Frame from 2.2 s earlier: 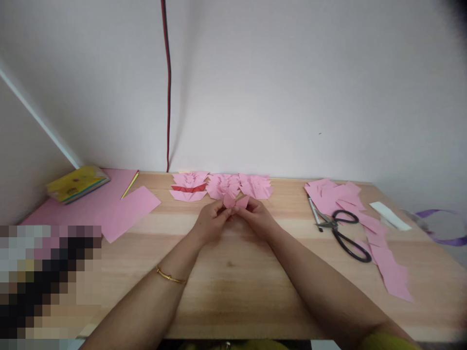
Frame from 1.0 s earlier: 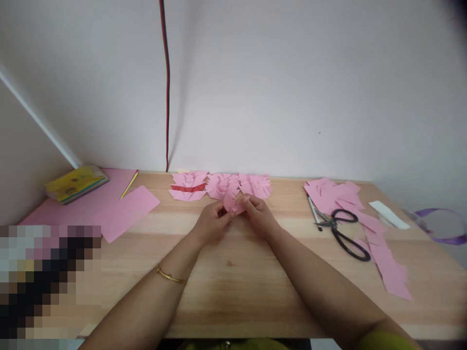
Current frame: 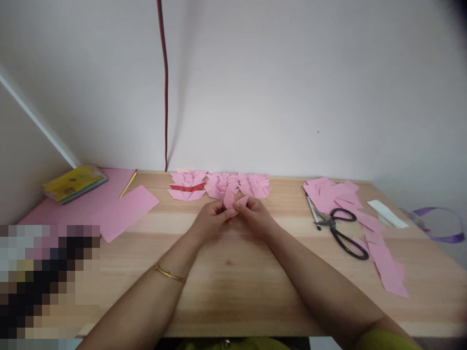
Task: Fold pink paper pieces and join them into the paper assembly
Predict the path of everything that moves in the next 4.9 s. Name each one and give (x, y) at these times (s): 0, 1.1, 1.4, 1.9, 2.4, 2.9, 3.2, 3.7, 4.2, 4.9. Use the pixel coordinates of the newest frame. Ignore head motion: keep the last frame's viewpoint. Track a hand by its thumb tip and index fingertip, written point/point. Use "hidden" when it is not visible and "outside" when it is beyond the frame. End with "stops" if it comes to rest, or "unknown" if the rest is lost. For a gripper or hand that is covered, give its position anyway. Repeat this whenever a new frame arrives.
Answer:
left hand: (237, 210)/(235, 215) (234, 211)/(234, 210) (227, 202)/(223, 194) (231, 207)/(229, 212) (232, 209)/(228, 215) (231, 207)/(230, 210) (229, 207)/(229, 210) (228, 204)/(226, 214) (231, 206)/(230, 211) (235, 208)/(233, 211)
right hand: (236, 204)/(236, 213) (239, 209)/(237, 207) (236, 209)/(233, 199) (235, 206)/(233, 207) (233, 206)/(231, 210) (234, 204)/(231, 209) (232, 208)/(228, 207) (232, 207)/(227, 215) (235, 204)/(233, 208) (233, 207)/(232, 212)

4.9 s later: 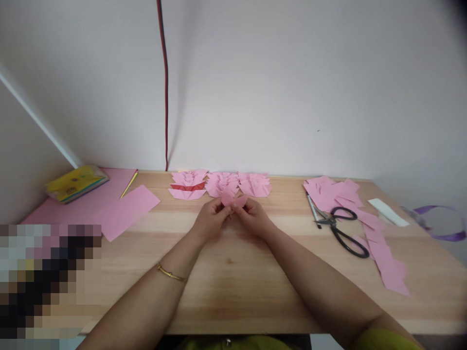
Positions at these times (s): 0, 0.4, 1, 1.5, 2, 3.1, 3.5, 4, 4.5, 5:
left hand: (235, 207)/(233, 210) (235, 207)/(232, 210) (232, 206)/(231, 209) (232, 210)/(232, 215) (233, 210)/(232, 215) (235, 212)/(230, 218) (235, 211)/(230, 218) (231, 206)/(228, 213) (228, 204)/(226, 209) (227, 206)/(220, 211)
right hand: (234, 206)/(232, 211) (233, 207)/(231, 212) (233, 206)/(231, 206) (233, 204)/(233, 211) (233, 205)/(233, 212) (233, 205)/(234, 208) (234, 203)/(235, 209) (236, 202)/(234, 197) (232, 207)/(234, 193) (232, 210)/(227, 205)

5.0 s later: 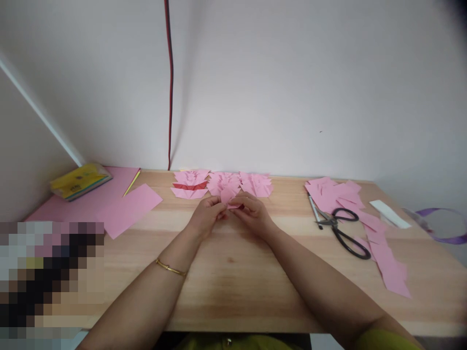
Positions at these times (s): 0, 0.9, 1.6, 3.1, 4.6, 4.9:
left hand: (229, 205)/(222, 210) (232, 208)/(229, 214) (233, 206)/(228, 213) (233, 206)/(228, 211) (235, 207)/(232, 211) (235, 206)/(232, 210)
right hand: (233, 209)/(229, 205) (236, 205)/(237, 202) (236, 204)/(241, 196) (235, 205)/(236, 206) stops

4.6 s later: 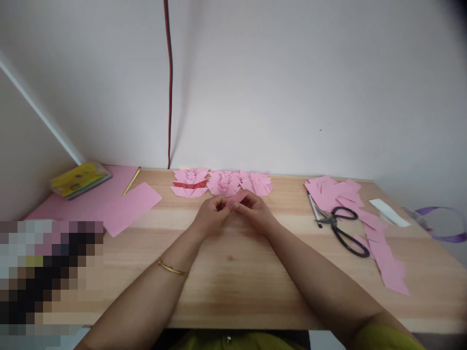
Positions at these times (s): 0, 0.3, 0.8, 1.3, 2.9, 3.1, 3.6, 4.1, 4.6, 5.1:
right hand: (235, 204)/(234, 203) (235, 203)/(234, 203) (236, 202)/(235, 202) (237, 204)/(235, 201) (237, 202)/(233, 197) (234, 206)/(233, 202) (236, 201)/(236, 205) (237, 202)/(238, 206) (239, 198)/(240, 207) (242, 195)/(242, 206)

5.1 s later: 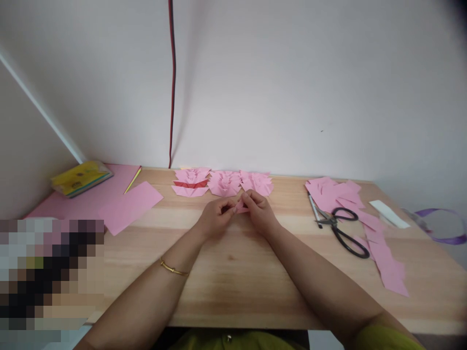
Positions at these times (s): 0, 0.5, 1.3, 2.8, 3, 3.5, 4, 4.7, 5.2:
small folded pink paper piece: (240, 205) (235, 198) (238, 200) (238, 200) (233, 202) (230, 204) stops
right hand: (243, 195)/(243, 206) (238, 201)/(236, 198) (237, 202)/(241, 207) (256, 187)/(250, 190) (238, 202)/(238, 199) (231, 204)/(233, 207) (231, 201)/(233, 210) (228, 202)/(231, 207) (235, 197)/(234, 209)

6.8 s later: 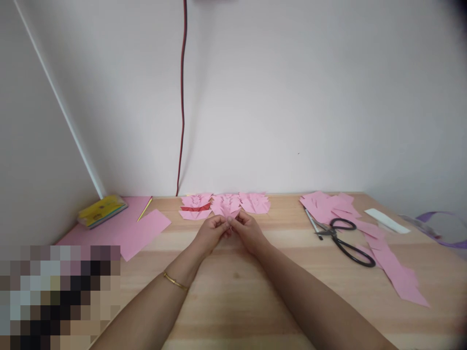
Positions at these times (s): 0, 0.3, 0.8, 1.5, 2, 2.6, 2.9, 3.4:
left hand: (233, 222)/(229, 228) (234, 222)/(231, 229) (232, 222)/(230, 226) (228, 219)/(223, 223) (226, 218)/(222, 222) stops

